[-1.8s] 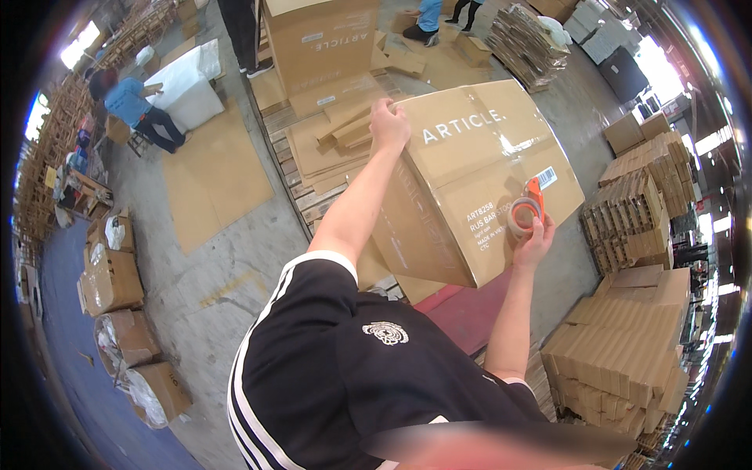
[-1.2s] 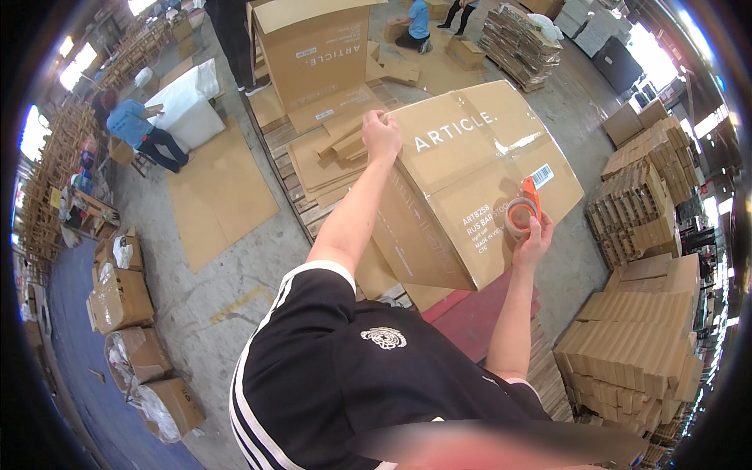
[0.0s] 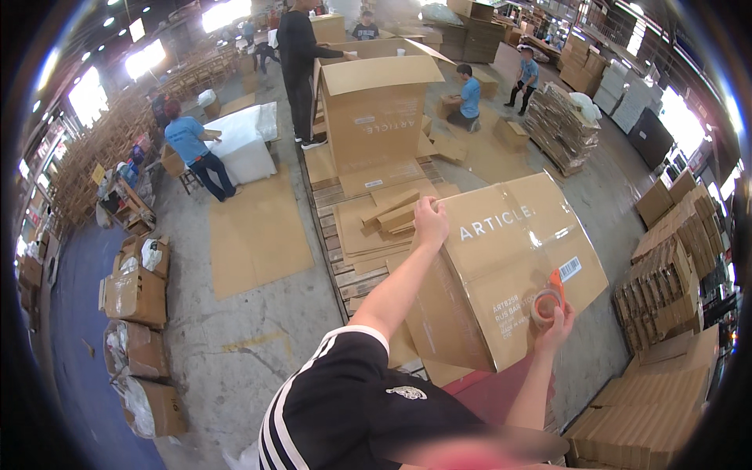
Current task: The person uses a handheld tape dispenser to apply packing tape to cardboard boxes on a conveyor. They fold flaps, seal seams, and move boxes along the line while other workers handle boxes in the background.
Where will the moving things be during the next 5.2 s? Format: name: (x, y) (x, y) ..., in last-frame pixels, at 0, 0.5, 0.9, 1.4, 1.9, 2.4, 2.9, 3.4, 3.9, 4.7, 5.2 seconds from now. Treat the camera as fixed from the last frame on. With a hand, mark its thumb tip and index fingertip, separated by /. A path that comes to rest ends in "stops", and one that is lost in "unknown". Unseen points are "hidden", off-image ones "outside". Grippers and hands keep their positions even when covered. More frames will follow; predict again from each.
orange handheld tape dispenser: (549, 301) (549, 291) (547, 289) (547, 298) (548, 295) (551, 294) (549, 282) (553, 289) (543, 272) (618, 249) (607, 252)
left hand: (440, 203)/(432, 199) (438, 195)/(430, 190) (434, 192)/(426, 188) (436, 202)/(425, 194) (434, 196)/(410, 184) (435, 193)/(418, 185) (436, 187)/(412, 174) (458, 256)/(427, 235) (443, 237)/(417, 217) (456, 241)/(419, 229) (468, 245)/(431, 229)
right hand: (558, 308)/(563, 299) (558, 300)/(562, 291) (556, 296)/(560, 288) (556, 306)/(560, 297) (559, 302)/(563, 292) (564, 299)/(567, 290) (561, 291)/(564, 282) (567, 299)/(566, 286) (557, 283)/(559, 272) (618, 255)/(622, 246) (610, 256)/(614, 249)

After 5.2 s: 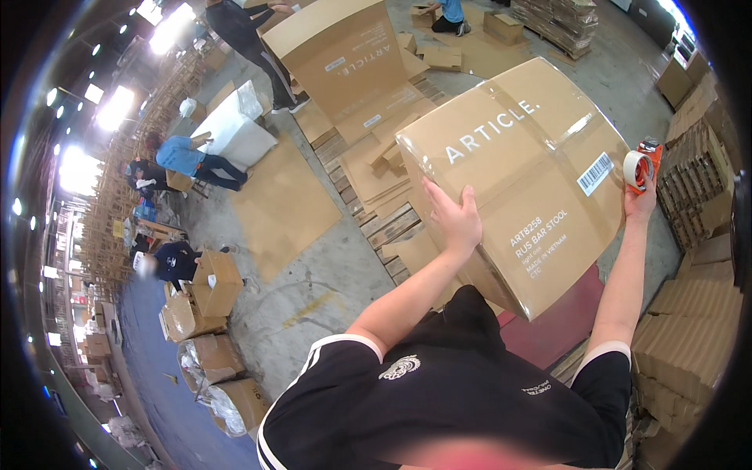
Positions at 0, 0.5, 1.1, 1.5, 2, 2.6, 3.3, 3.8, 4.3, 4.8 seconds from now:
orange handheld tape dispenser: (642, 167) (646, 150) (625, 44) (525, 3) (676, 70) (570, 122) (648, 174) (631, 35) (613, 122) (588, 182)
left hand: (468, 190)/(424, 181) (459, 177)/(418, 170) (340, 151)/(308, 146) (259, 166)/(261, 160) (188, 215)/(190, 206) (448, 172)/(419, 149) (405, 174)/(380, 172) (154, 178)/(181, 164) (127, 202)/(145, 183) (466, 139)/(441, 119)
right hand: (646, 172)/(649, 161) (649, 152)/(647, 143) (633, 40)/(626, 21) outside (681, 71)/(674, 47) (582, 122)/(578, 109) (659, 169)/(661, 163) (639, 3)/outside unknown

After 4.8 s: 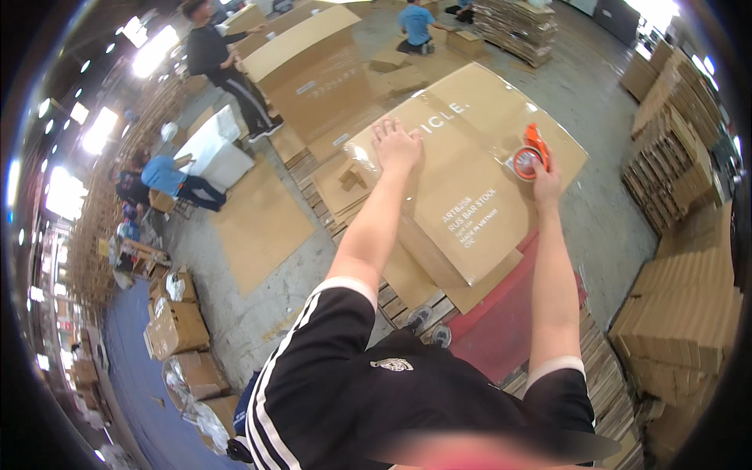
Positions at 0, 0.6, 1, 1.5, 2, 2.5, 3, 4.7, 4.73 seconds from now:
orange handheld tape dispenser: (530, 157) (527, 154) (534, 150) (531, 155) (532, 155) (539, 159) (535, 156) (529, 137) (524, 134)
left hand: (414, 133)/(393, 119) (376, 124)/(364, 129) (379, 121)/(368, 128) (379, 127)/(366, 132) (378, 126)/(367, 130) (385, 124)/(374, 130) (380, 131)/(365, 126) (405, 87)/(381, 87) (406, 87)/(383, 88)
right hand: (536, 156)/(542, 140) (534, 155)/(539, 143) (538, 153)/(543, 143) (536, 158)/(542, 147) (537, 156)/(543, 146) (543, 159)/(549, 149) (540, 160)/(545, 149) (529, 138)/(537, 130) (529, 138)/(537, 130)

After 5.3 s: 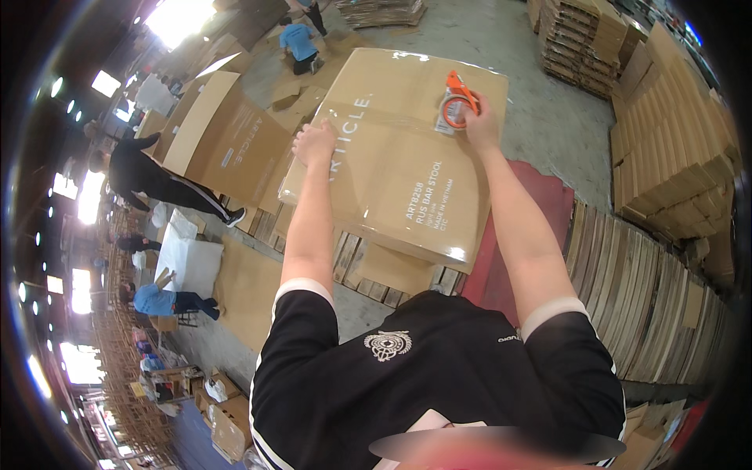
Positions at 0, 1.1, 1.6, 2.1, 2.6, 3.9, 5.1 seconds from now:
orange handheld tape dispenser: (458, 105) (592, 208) (542, 159) (477, 160) (481, 157) (507, 147) (484, 148)
taped ARTICLE cardboard box: (397, 150) (507, 192) (460, 185) (405, 178) (388, 185) stops
left hand: (324, 121)/(305, 130) (435, 121)/(402, 117) (405, 115)/(376, 114) (351, 129)/(332, 136) (347, 131)/(330, 138) (357, 128)/(342, 136) (341, 123)/(323, 131)
right hand: (466, 106)/(470, 93) (593, 212)/(593, 200) (546, 163)/(550, 152) (482, 161)/(483, 144) (485, 158)/(485, 143) (510, 158)/(513, 130) (491, 152)/(495, 133)

